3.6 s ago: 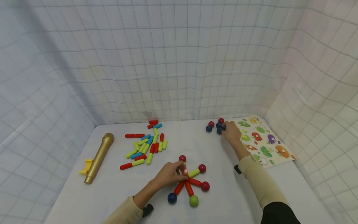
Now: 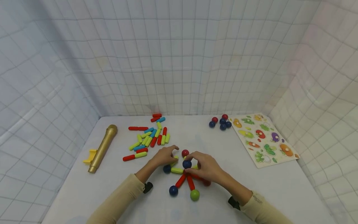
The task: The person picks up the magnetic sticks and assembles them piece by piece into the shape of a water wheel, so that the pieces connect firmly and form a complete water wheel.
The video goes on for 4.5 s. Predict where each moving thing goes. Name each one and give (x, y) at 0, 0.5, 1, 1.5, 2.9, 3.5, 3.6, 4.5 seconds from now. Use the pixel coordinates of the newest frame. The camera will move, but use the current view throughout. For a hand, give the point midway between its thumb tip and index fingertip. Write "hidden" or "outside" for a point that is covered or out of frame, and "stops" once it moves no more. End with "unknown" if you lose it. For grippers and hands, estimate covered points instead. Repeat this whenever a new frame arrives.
lime green magnetic stick: (175, 159) (182, 155) (182, 155) (182, 155) (182, 155) (190, 154) (190, 154) hidden
lime green magnetic stick: (141, 155) (141, 155) (142, 154) (143, 153) (168, 172) (175, 159) (175, 158) (176, 155)
red magnetic stick: (129, 158) (129, 158) (129, 158) (129, 158) (129, 158) (129, 158) (129, 158) (162, 171)
left hand: (174, 156) (180, 152) (148, 152) (141, 153) (165, 168) (170, 151) (165, 149) (158, 168)
right hand: (180, 165) (181, 165) (186, 170) (183, 172) stops

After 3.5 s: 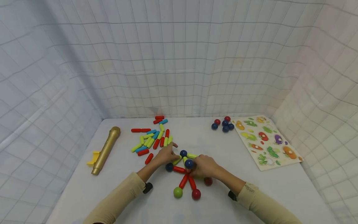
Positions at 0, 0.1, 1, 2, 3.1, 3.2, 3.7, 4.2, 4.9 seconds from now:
lime green magnetic stick: (192, 156) (192, 156) hidden hidden hidden hidden hidden (203, 183) (203, 185)
lime green magnetic stick: (177, 161) (177, 160) (178, 157) (193, 154) (195, 156) (195, 156) (195, 156) hidden hidden
red magnetic stick: (149, 159) (149, 159) (164, 173) (178, 158) (179, 158) (179, 158) (179, 158) (192, 154) (192, 155)
red magnetic stick: (143, 152) (143, 152) (143, 152) (143, 152) (167, 174) (167, 174) (171, 175) (176, 160) (176, 160)
left hand: (172, 153) (168, 151) (160, 169) (169, 150) (162, 169) (163, 169) (165, 164) (166, 149) (154, 143)

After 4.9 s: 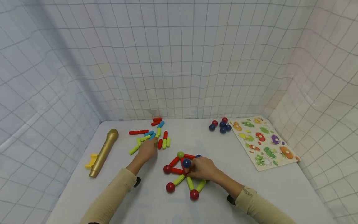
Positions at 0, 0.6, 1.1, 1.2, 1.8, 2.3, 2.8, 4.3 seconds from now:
lime green magnetic stick: (201, 185) (201, 185) (201, 185) (201, 185) (201, 185) (199, 189) (196, 191) (184, 192)
red magnetic stick: (174, 162) (174, 162) (174, 162) (174, 162) (174, 162) (176, 160) (178, 159) (192, 156)
red magnetic stick: hidden hidden (158, 168) (158, 171) (161, 168) (166, 176) (169, 173) (176, 161)
red magnetic stick: (160, 144) (160, 144) (160, 144) (160, 144) (160, 144) (160, 144) (160, 144) (163, 163)
left hand: (152, 145) (138, 151) (153, 166) (155, 169) (156, 168) (161, 169) (164, 167) (159, 160)

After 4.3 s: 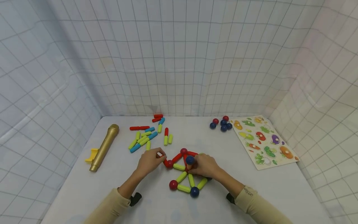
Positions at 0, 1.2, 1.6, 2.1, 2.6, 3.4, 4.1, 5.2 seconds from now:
dark blue magnetic ball: (190, 161) (189, 159) (188, 159) (188, 160) (193, 154) (194, 154) (194, 154) (193, 158)
lime green magnetic stick: (184, 189) (183, 188) (191, 188) (194, 189) (205, 178) stops
lime green magnetic stick: (202, 184) (202, 184) (203, 179) hidden hidden hidden hidden (208, 162)
red magnetic stick: (192, 154) (192, 153) (185, 152) (183, 154) (182, 151) (181, 154) stops
red magnetic stick: (176, 158) (176, 155) (172, 159) (170, 164) (175, 164) (176, 172) stops
red magnetic stick: (164, 160) (171, 174) (174, 180) (175, 183) (186, 180) (190, 184) stops
lime green magnetic stick: (171, 139) (171, 139) (171, 139) (171, 139) (171, 146) (174, 143) (186, 151) (186, 151)
lime green magnetic stick: (166, 141) (166, 141) (166, 141) (166, 139) (164, 141) (167, 153) (167, 153) (175, 154)
red magnetic stick: (166, 132) (166, 132) (166, 132) (166, 132) (169, 136) hidden hidden (161, 143)
left hand: (160, 157) (167, 165) (164, 173) (162, 143) (159, 142) (168, 143) (164, 150) (171, 156)
right hand: (184, 170) (184, 170) (183, 170) (181, 172) (186, 166) (186, 164) (186, 163) (208, 132)

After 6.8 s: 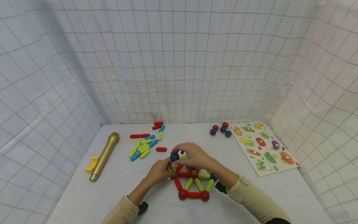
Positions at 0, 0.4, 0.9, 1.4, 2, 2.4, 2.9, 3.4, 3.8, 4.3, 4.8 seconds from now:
dark blue magnetic ball: (175, 157) (172, 163) (173, 162) (171, 172) (176, 181) stops
red magnetic stick: (195, 158) (195, 158) (195, 158) (184, 159) (176, 162) stops
red magnetic stick: (178, 184) (178, 184) (178, 184) (182, 189) (190, 190) stops
red magnetic stick: (194, 195) (194, 195) (194, 195) (200, 191) (204, 184) stops
lime green magnetic stick: (183, 157) (183, 160) (184, 163) (182, 168) (183, 171) stops
lime green magnetic stick: (174, 168) (174, 170) (173, 169) (172, 179) (178, 187) stops
red magnetic stick: (161, 149) (161, 149) (161, 149) (161, 149) (165, 149) (169, 146) (184, 156) stops
lime green magnetic stick: (145, 154) (145, 154) (145, 154) (145, 154) (145, 154) (145, 154) (145, 154) (149, 152) (151, 152) (172, 163) (171, 164)
left hand: (170, 170) (171, 168) (169, 173) (169, 183) (164, 152) (166, 148) (177, 153) (148, 151) (148, 153) (168, 164) (167, 169)
right hand: (168, 158) (165, 163) (194, 164) (186, 175) (184, 171) stops

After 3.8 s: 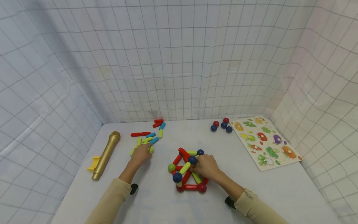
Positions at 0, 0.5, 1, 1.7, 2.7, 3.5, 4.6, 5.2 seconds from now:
dark blue magnetic ball: (177, 177) (177, 177) (177, 177) (177, 177) (177, 177) (177, 177) (203, 174) (202, 175)
dark blue magnetic ball: (214, 128) (214, 128) (208, 128) (199, 129) (171, 153) (171, 157) (179, 174) (179, 174)
lime green magnetic stick: (211, 182) (211, 182) (211, 182) (211, 182) (211, 182) (211, 182) (187, 150) (188, 150)
lime green magnetic stick: (192, 152) (192, 152) (192, 152) (192, 152) (192, 152) (192, 152) (175, 158) (175, 159)
red magnetic stick: (177, 159) (177, 159) (177, 159) (177, 159) hidden hidden (174, 174) (174, 175)
red magnetic stick: hidden hidden hidden hidden hidden (175, 175) (192, 182) (191, 183)
lime green magnetic stick: (185, 168) (185, 168) (185, 168) (185, 168) (185, 168) (185, 168) (197, 165) (196, 165)
lime green magnetic stick: (179, 184) (179, 184) (179, 184) (179, 184) (179, 184) (179, 184) (202, 180) (202, 181)
red magnetic stick: (184, 154) (184, 154) (184, 154) (184, 154) (184, 154) (184, 154) (185, 164) (185, 164)
lime green magnetic stick: (152, 150) (173, 161) (172, 161) (172, 162) (172, 164) (172, 165) (180, 180) (180, 180)
left hand: (148, 151) (169, 162) (168, 166) (170, 166) (169, 165) (168, 167) (144, 155) (136, 152)

